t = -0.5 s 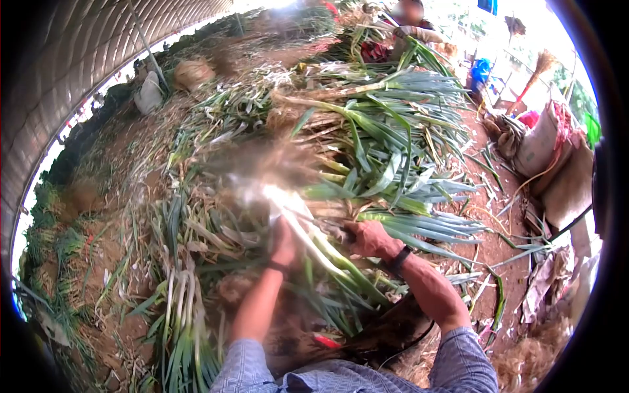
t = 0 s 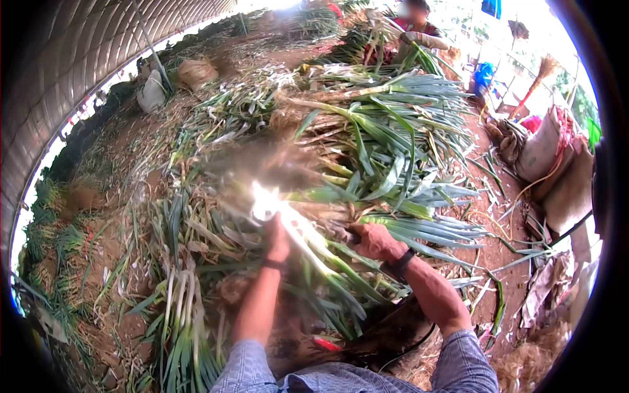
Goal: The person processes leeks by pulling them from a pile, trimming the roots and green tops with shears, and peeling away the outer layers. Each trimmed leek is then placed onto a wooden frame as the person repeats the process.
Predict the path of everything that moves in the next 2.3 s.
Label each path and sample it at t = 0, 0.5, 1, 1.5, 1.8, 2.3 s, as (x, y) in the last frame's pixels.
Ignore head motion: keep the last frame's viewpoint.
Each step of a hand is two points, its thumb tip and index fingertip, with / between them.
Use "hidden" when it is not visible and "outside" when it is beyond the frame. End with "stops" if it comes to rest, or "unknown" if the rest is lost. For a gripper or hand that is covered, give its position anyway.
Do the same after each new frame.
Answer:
small bunch of leeks: (316, 248) (316, 248) (318, 253) (320, 242) (305, 251) (304, 256)
dark handheld trimming tool: (350, 235) (348, 235) (349, 230) (378, 196) (349, 242) (336, 240)
left hand: (275, 208)/(284, 212) (259, 204)/(278, 215) (281, 209)/(297, 223) (298, 222)/(304, 230) (280, 215)/(286, 217) (276, 217)/(276, 212)
right hand: (350, 241)/(349, 232) (345, 242)/(344, 232) (348, 237)/(346, 228) (371, 209)/(375, 217) (355, 247)/(351, 238) (340, 247)/(342, 240)

